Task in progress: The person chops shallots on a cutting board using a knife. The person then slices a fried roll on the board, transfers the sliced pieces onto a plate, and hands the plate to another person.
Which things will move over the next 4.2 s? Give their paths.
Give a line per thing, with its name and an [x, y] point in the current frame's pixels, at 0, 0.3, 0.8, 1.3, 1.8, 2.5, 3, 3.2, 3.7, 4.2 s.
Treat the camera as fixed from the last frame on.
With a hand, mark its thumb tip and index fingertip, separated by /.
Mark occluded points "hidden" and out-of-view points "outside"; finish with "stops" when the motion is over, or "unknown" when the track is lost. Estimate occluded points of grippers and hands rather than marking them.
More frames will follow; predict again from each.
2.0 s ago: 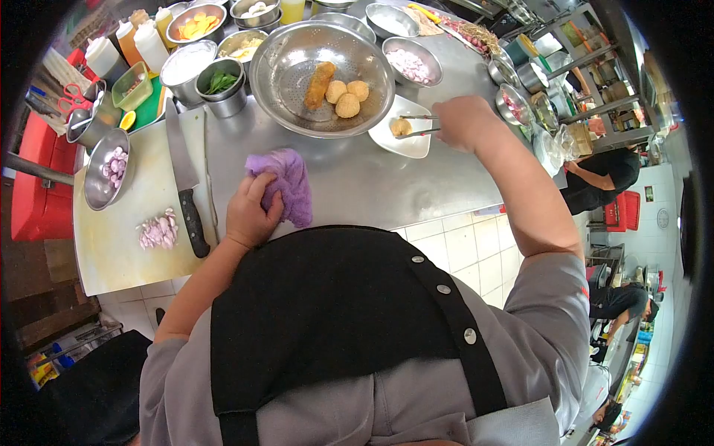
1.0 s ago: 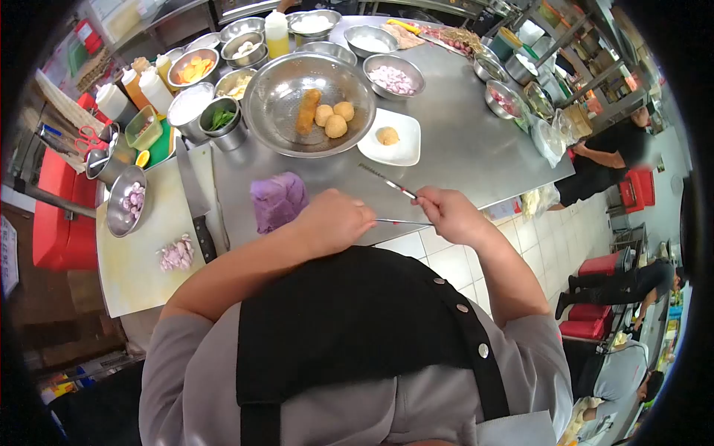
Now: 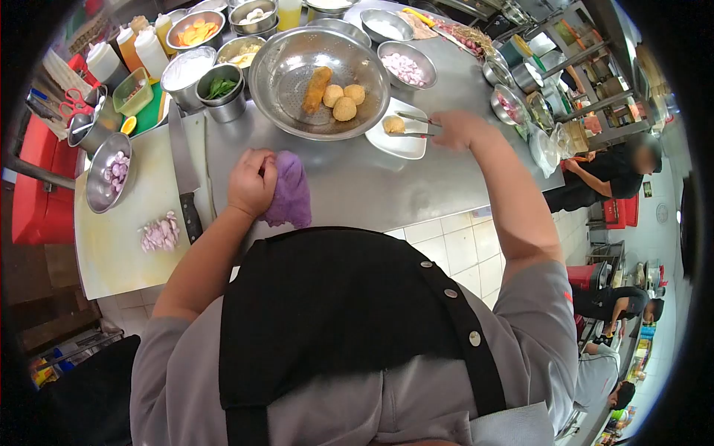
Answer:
metal tongs: [418, 127] [416, 126] [417, 125] [418, 124] [417, 120] [428, 118] [429, 98] [424, 99] [421, 98] [418, 93]
right hand: [434, 141]/[434, 126] [432, 139]/[432, 125] [434, 136]/[432, 125] [436, 136]/[433, 123] [438, 133]/[432, 119] [447, 130]/[448, 113] [409, 128]/[441, 110] [405, 132]/[438, 107] stops

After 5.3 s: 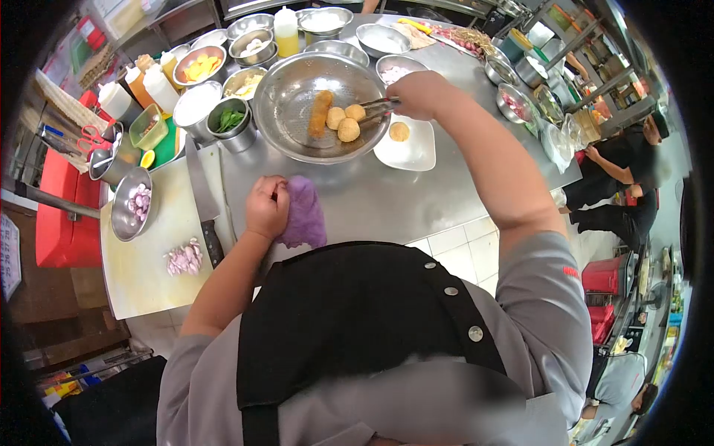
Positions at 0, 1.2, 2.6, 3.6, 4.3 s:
metal tongs: [378, 108] [381, 121] [403, 110] [442, 94] [437, 147]
round fried ball: [355, 113] [415, 140] stops
round fried ball: [348, 130] [349, 129] [390, 144] stops
round fried ball: [336, 118] [336, 118] [369, 114] [411, 156] [411, 156]
left hand: [281, 186]/[284, 182] [281, 186]/[283, 183] [282, 185]/[283, 182] [270, 211]/[270, 205] [281, 270]/[282, 266]
right hand: [402, 114]/[395, 102] [409, 131]/[406, 117] [423, 119]/[419, 102] [468, 117]/[446, 82] [473, 145]/[459, 139]

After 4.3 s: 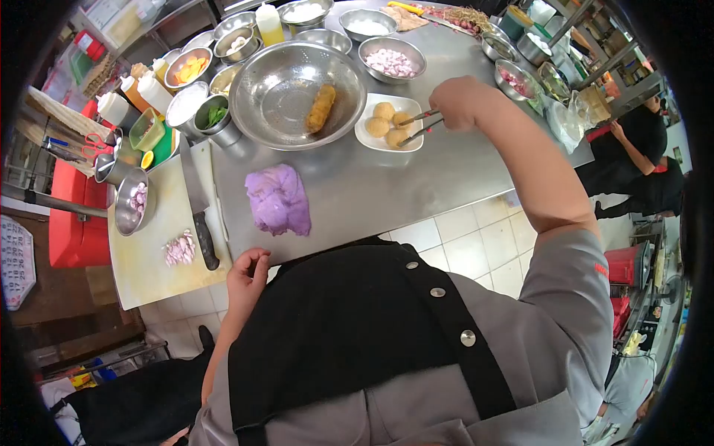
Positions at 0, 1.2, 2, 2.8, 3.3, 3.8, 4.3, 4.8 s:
metal tongs: [421, 125] [406, 125] [133, 86] hidden hidden hidden hidden hidden
left hand: [265, 257]/[266, 254] [267, 260]/[268, 258] [267, 314]/[268, 313] [281, 351]/[287, 354] [242, 331]/[251, 337] [167, 258]/[213, 211] [164, 256]/[204, 195] [320, 376]/[315, 370]
right hand: [458, 120]/[445, 115] [437, 125]/[429, 113] [154, 73]/[122, 65] unknown

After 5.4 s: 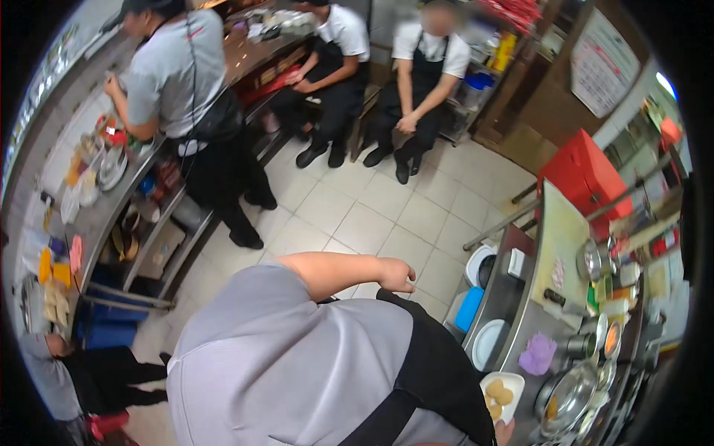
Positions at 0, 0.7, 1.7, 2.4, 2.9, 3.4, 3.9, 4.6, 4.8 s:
white square plate: [501, 398] [329, 111] [223, 70] hidden hidden hidden hidden hidden hidden
white square plate: hidden hidden hidden hidden hidden hidden hidden [412, 443] [398, 435]
left hand: [410, 291]/[407, 279] [249, 228]/[248, 234] [398, 249]/[407, 259] [460, 229]/[455, 229] [512, 291]/[512, 302] [500, 364]/[507, 380] [498, 363]/[507, 380] [498, 364]/[506, 379] [509, 358]/[514, 371]
right hand: [499, 421]/[506, 415] [347, 116]/[343, 113] [231, 70]/[230, 78] [289, 186]/[293, 180] [383, 341]/[375, 336] [418, 435]/[414, 436] outside/[422, 445] outside [374, 438]/[370, 435]

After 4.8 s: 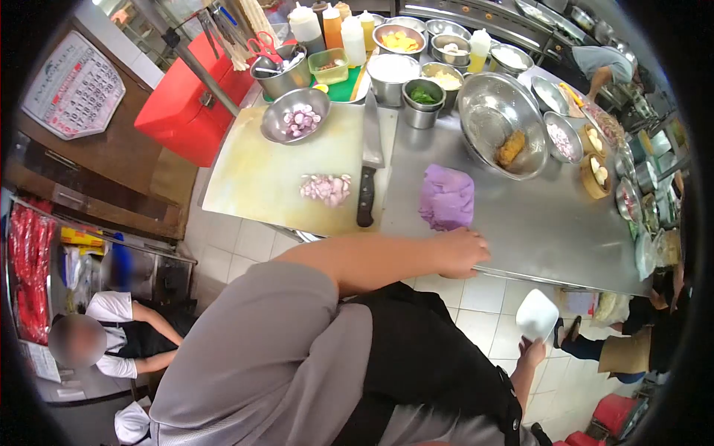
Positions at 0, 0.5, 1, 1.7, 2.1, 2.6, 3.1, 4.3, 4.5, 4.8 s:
golden fried roll: [511, 148] [511, 148] [511, 148] [511, 148] [511, 148] [517, 149] [467, 148] [248, 189] [238, 185] [229, 186]
large black-handled knife: [371, 156] [371, 156] [371, 156] [407, 197] [441, 284] [445, 306] [464, 320] [277, 215] [257, 212] [250, 209]
white square plate: [537, 316] [457, 299] [248, 156] [247, 136] stops
steel bowl of peeled shallots: [296, 115] [300, 116] [319, 96] stops
left hand: [472, 275]/[487, 260] [274, 142]/[282, 146] [221, 169]/[229, 164] [207, 140]/[209, 128] [362, 115]/[370, 103] [518, 159]/[509, 128] [454, 155]/[458, 133] [234, 196]/[236, 174] [226, 192]/[223, 172] [218, 186]/[214, 172]
right hand: [540, 337]/[536, 334] [472, 333]/[472, 322] [269, 151]/[277, 158] [400, 250]/[412, 215] [421, 346]/[428, 327] [439, 363]/[439, 351] [445, 352]/[449, 341] [261, 269]/[266, 266] [250, 261]/[257, 255] [243, 256]/[248, 252]

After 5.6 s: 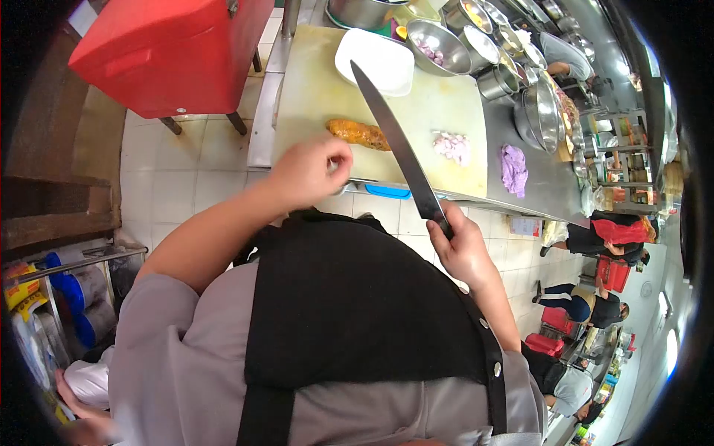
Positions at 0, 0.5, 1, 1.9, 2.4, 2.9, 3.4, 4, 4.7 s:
large black-handled knife: [404, 156] [387, 166] [370, 145] [401, 156] [408, 166] [389, 145] [395, 160] [403, 167] [382, 153]
left hand: [348, 170]/[345, 162] [344, 136]/[344, 119] [343, 136]/[343, 121] [351, 138]/[349, 116] [369, 139]/[366, 124] [368, 141]/[367, 127] [366, 142]/[366, 124] stops
right hand: [429, 227]/[432, 213] [425, 229]/[430, 212] [406, 208]/[414, 199] [433, 229]/[442, 219] [447, 235]/[453, 225] [426, 203]/[432, 193] [422, 218]/[430, 210] [439, 232]/[447, 222] [410, 215]/[419, 209]

